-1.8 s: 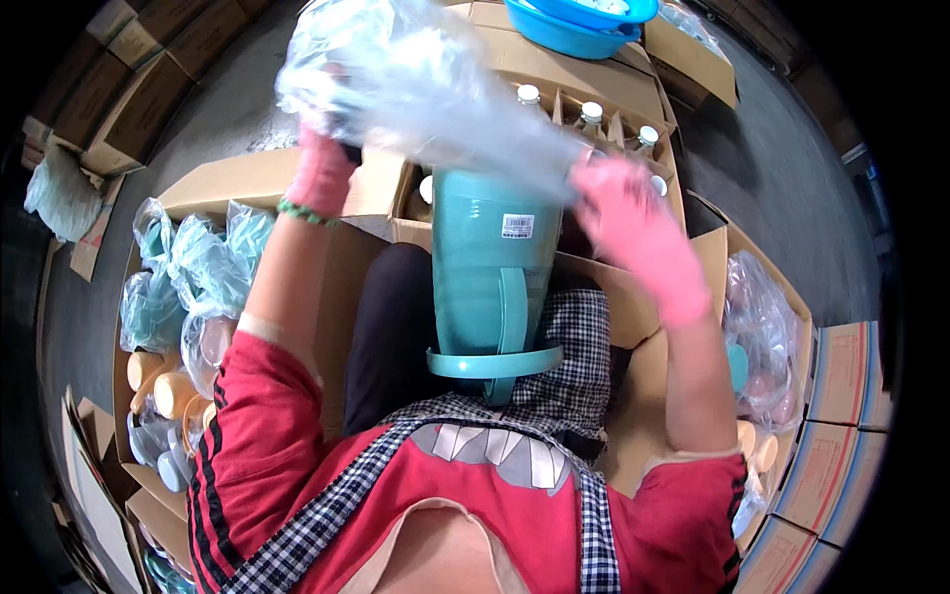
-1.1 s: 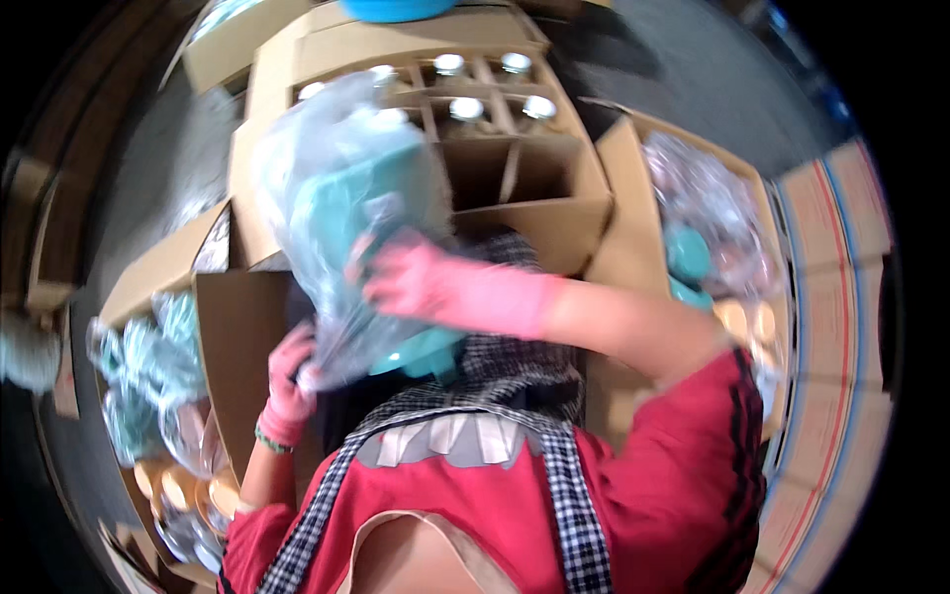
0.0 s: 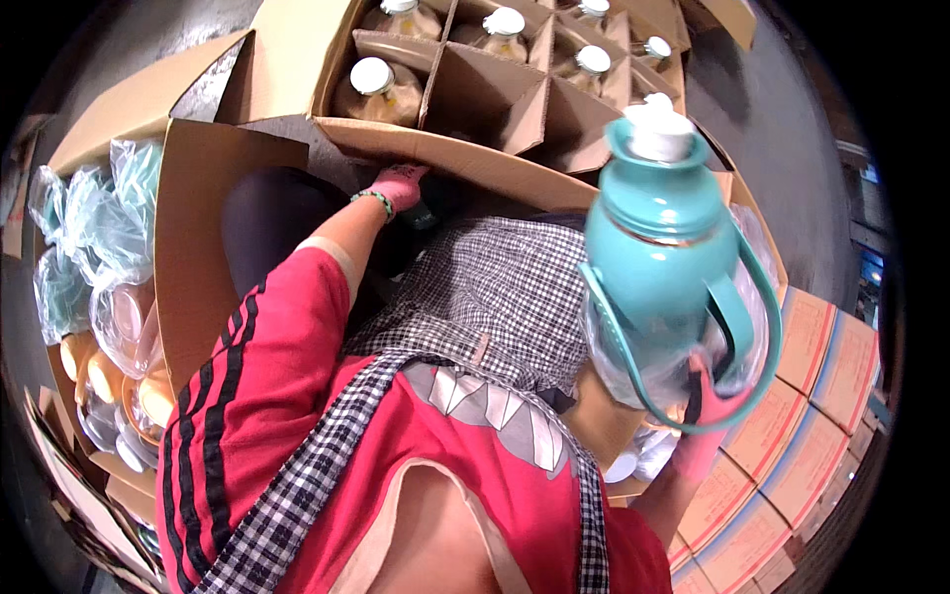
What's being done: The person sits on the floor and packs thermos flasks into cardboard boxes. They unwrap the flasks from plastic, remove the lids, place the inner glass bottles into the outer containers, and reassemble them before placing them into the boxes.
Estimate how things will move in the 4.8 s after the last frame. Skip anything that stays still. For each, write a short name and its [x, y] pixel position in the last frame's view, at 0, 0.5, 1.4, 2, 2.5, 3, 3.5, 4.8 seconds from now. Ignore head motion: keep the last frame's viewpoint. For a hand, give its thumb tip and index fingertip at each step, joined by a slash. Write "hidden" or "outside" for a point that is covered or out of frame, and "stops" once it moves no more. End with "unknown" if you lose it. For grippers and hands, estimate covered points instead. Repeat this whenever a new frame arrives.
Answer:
teal thermos flask: [663, 275] [680, 262] [730, 198] [439, 240] [471, 250] [472, 265] [470, 274] [570, 302]
teal cup lid: [420, 217] [404, 239] [338, 337] [249, 165] [411, 110] [580, 244] [553, 244] [605, 223]
clear plastic bag: [638, 364] [628, 351] [665, 330] [485, 298] [504, 304] [503, 314] [499, 320] [619, 308]
left hand: [415, 194]/[424, 173] [431, 234]/[423, 200] [280, 309]/[295, 255] [148, 152]/[245, 131] [412, 37]/[450, 62] [502, 322]/[652, 153] [473, 322]/[601, 202] [473, 405]/[494, 353]
right hand: [693, 351]/[735, 336] [695, 362]/[727, 347] [728, 337]/[780, 316] [489, 303]/[500, 274] [500, 331]/[515, 303] [486, 344]/[499, 313] [476, 349]/[491, 313] [549, 437]/[533, 390]

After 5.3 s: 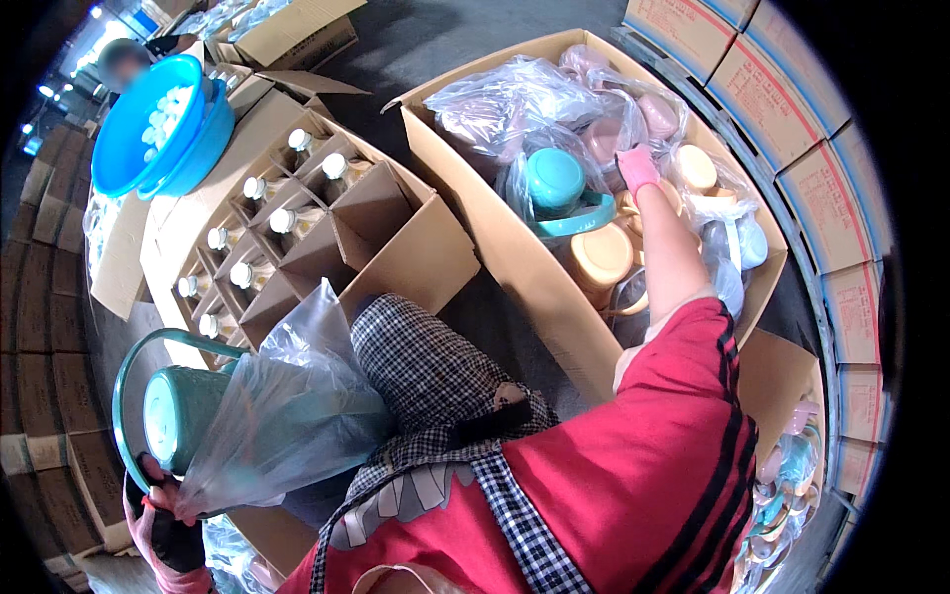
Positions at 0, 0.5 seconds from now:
teal cup lid: [186, 416] [163, 368]
clear plastic bag: [289, 401] [270, 400]
clear plastic bag: [505, 101] [544, 108]
left hand: [147, 486]/[144, 451] [87, 434]/[106, 389]
right hand: [613, 144]/[631, 152] [700, 105]/[704, 108]

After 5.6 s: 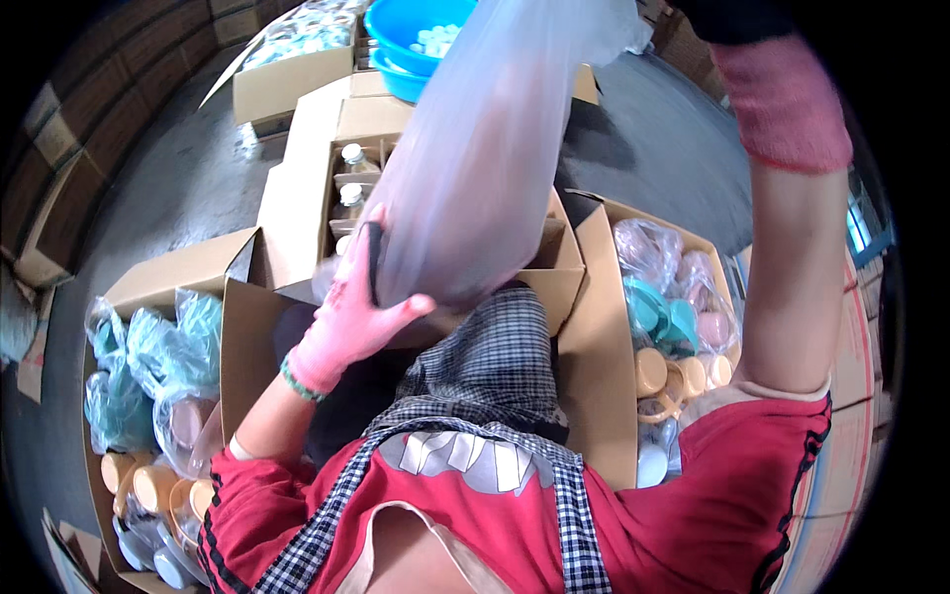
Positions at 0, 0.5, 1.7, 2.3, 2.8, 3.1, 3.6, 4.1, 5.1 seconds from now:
pink thermos shell: [468, 208] [496, 284] [479, 309] [422, 307] [502, 366] [512, 370] [493, 334] [494, 332] [528, 298]
clear plastic bag: [482, 156] [497, 248] [443, 374] [425, 399] [410, 363] [407, 368] [402, 377] [408, 381] [393, 349]
left hand: [430, 302]/[374, 204] [424, 380]/[402, 311] [400, 422]/[379, 355] [326, 341]/[324, 305] [412, 287]/[428, 220] [486, 284]/[483, 274] [435, 273]/[424, 255] [424, 272]/[406, 255] [369, 355]/[366, 333]

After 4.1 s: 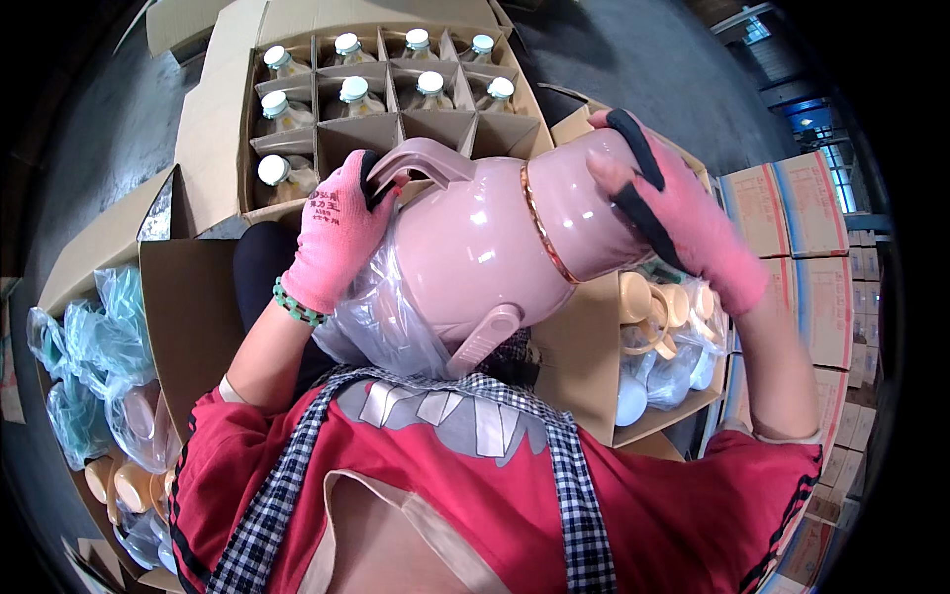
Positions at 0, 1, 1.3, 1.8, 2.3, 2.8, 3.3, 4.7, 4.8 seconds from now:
pink thermos shell: [475, 252] [524, 223] [410, 84] [384, 194] [377, 210] [378, 169] [413, 217] [402, 203] [402, 203]
clear plastic bag: [378, 319] [355, 278] [367, 280] [381, 317] stops
pink thermos base cap: hidden [319, 232] outside [356, 122] [374, 123] [354, 110] [383, 105] [181, 150] [191, 138]
left hand: [393, 188]/[368, 166] [328, 295]/[321, 267] [422, 375]/[424, 359] [322, 276]/[324, 261] [348, 111]/[332, 101] [415, 147]/[372, 111] [384, 136]/[327, 85] [176, 193]/[188, 167] [185, 182]/[198, 160]
right hand: [592, 178]/[594, 119] [626, 168]/[613, 74] [485, 222]/[485, 187] [406, 326]/[407, 312] [449, 87]/[417, 88] [472, 90]/[429, 85] [470, 79]/[422, 91] [316, 186]/[287, 170] [321, 189]/[306, 172]

